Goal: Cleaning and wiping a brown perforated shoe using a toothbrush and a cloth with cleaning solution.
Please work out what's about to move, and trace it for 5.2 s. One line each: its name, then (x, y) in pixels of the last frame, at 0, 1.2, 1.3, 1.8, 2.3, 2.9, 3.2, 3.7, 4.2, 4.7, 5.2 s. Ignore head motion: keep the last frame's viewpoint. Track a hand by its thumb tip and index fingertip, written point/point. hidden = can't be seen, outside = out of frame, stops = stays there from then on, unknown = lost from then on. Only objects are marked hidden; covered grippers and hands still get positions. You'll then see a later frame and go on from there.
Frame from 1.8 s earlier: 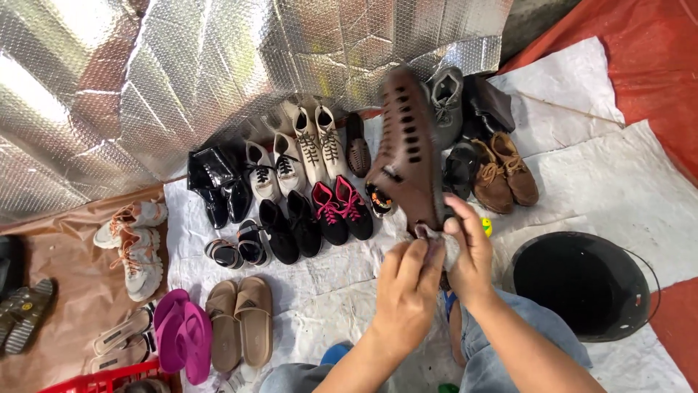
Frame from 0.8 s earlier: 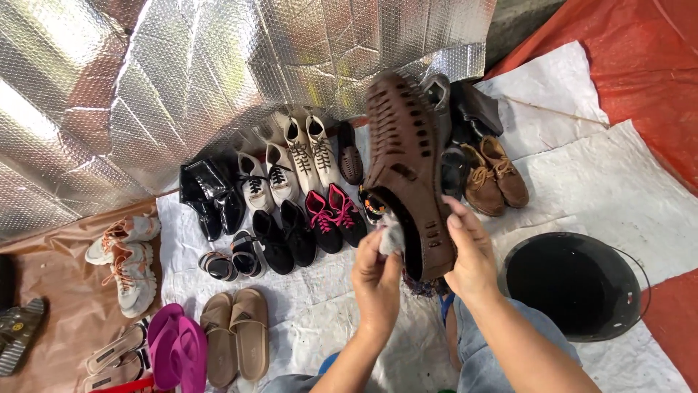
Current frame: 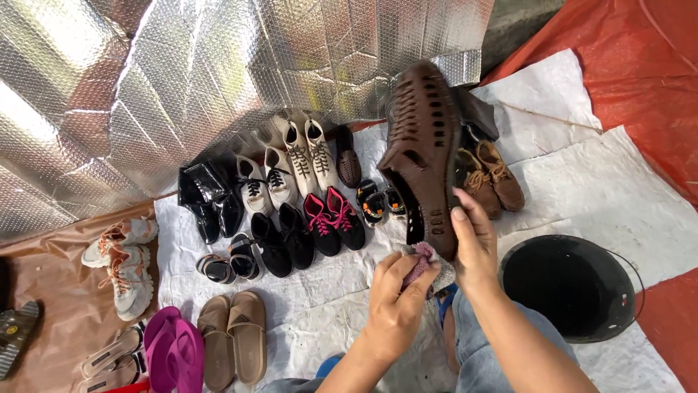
brown perforated shoe: (423, 158) (353, 225) (355, 226) (369, 233) (398, 187) (385, 201) (387, 191) (391, 185) (401, 181) (375, 206) (409, 175)
white and purple cloth: (428, 266) (383, 252) (373, 247) (362, 241) (390, 252) (340, 236) (387, 252) (393, 262) (384, 250) (357, 255) (405, 277)
left hand: (424, 273)/(434, 262) (380, 254)/(386, 248) (361, 254)/(366, 246) (354, 252)/(355, 240) (384, 261)/(383, 248) (345, 249)/(336, 228) (373, 246)/(373, 230) (385, 276)/(386, 256) (389, 268)/(391, 252) (360, 250)/(358, 245) (411, 287)/(402, 269)
right hand: (456, 214)/(453, 193) (405, 259)/(397, 235) (409, 259)/(398, 236) (414, 255)/(404, 235) (441, 218)/(419, 206) (435, 230)/(421, 211) (437, 233)/(430, 209) (439, 228)/(428, 208) (441, 235)/(442, 208) (425, 251)/(423, 223) (453, 233)/(457, 208)

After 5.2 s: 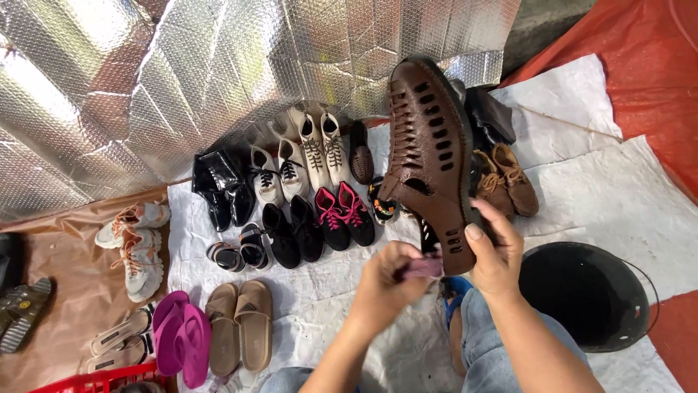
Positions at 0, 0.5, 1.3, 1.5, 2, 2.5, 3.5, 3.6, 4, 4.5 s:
brown perforated shoe: (430, 166) (423, 171) (444, 152) (424, 165) (370, 215) (372, 220) (399, 207) (383, 221) (364, 214) (343, 267)
white and purple cloth: (421, 266) (382, 238) (444, 270) (404, 250) (327, 224) (325, 220) (356, 216) (316, 208) (359, 236) (278, 213)
left hand: (427, 277)/(419, 258) (373, 240)/(371, 228) (442, 281)/(441, 268) (394, 265)/(401, 253) (328, 227)/(332, 219) (320, 239)/(317, 223) (352, 223)/(345, 210) (317, 216)/(309, 200) (347, 245)/(348, 229) (275, 224)/(269, 205)
right hand: (471, 226)/(477, 201) (463, 230)/(466, 204) (472, 221)/(472, 197) (458, 224)/(464, 202) (404, 265)/(401, 248) (401, 270)/(401, 253) (429, 223)/(399, 224) (418, 231)/(384, 232) (400, 239)/(374, 239) (385, 277)/(372, 267)

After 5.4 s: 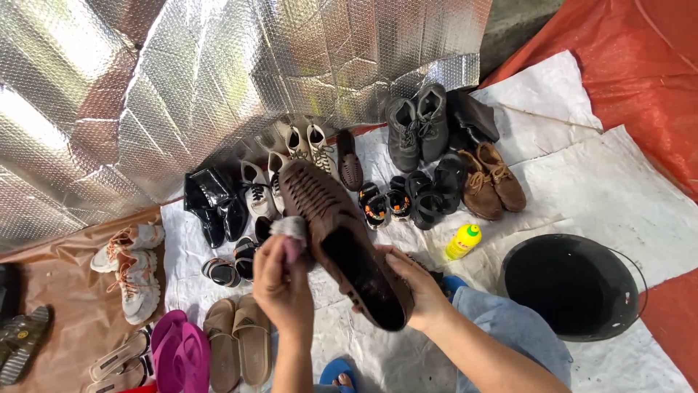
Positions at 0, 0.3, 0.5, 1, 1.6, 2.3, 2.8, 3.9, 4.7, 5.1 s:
brown perforated shoe: (342, 242) (365, 213) (373, 207) (374, 205) (340, 241) (374, 207) (373, 211) (342, 290) (355, 259) (324, 298)
white and purple cloth: (290, 237) (354, 247) (384, 279) (384, 292) (289, 246) (385, 312) (353, 273) (249, 241) (327, 245) (222, 271)
left hand: (298, 253)/(285, 239) (351, 261)/(351, 253) (387, 287)/(392, 281) (380, 292)/(384, 280) (293, 251)/(282, 238) (382, 313)/(380, 304) (348, 286)/(344, 274) (252, 255)/(240, 243) (324, 260)/(327, 251) (222, 276)/(213, 272)
right hand: (387, 259)/(372, 252) (396, 231)/(381, 230) (407, 224)/(376, 225) (413, 229)/(375, 230) (389, 259)/(376, 250) (415, 232)/(388, 220) (418, 238)/(396, 225) (390, 301)/(378, 280) (389, 277)/(379, 258) (371, 314)/(355, 296)

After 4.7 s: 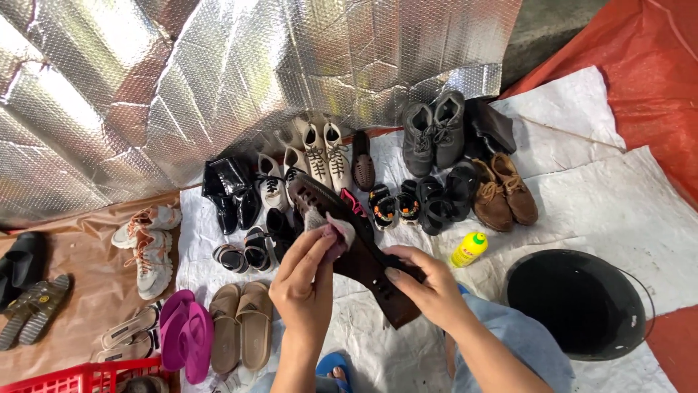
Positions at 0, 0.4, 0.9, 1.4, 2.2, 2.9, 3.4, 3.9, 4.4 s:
brown perforated shoe: (358, 251) (324, 284) (294, 281) (313, 271) (362, 271) (369, 281) (357, 262) (349, 225) (346, 229)
white and purple cloth: (330, 234) (232, 249) (256, 272) (268, 235) (342, 244) (333, 233) (275, 241) (319, 237) (310, 232)
left hand: (327, 247)/(330, 239) (231, 253)/(223, 248) (250, 281)/(246, 270) (271, 256)/(267, 237) (335, 260)/(345, 240) (337, 250)/(340, 234) (280, 241)/(275, 232) (324, 249)/(320, 236) (318, 247)/(313, 237)
right hand: (389, 272)/(381, 253) (367, 304)/(354, 286) (331, 297)/(321, 280) (345, 290)/(338, 272) (382, 278)/(376, 265) (385, 288)/(382, 269) (384, 272)/(380, 257) (378, 232)/(365, 227) (371, 235)/(357, 231)

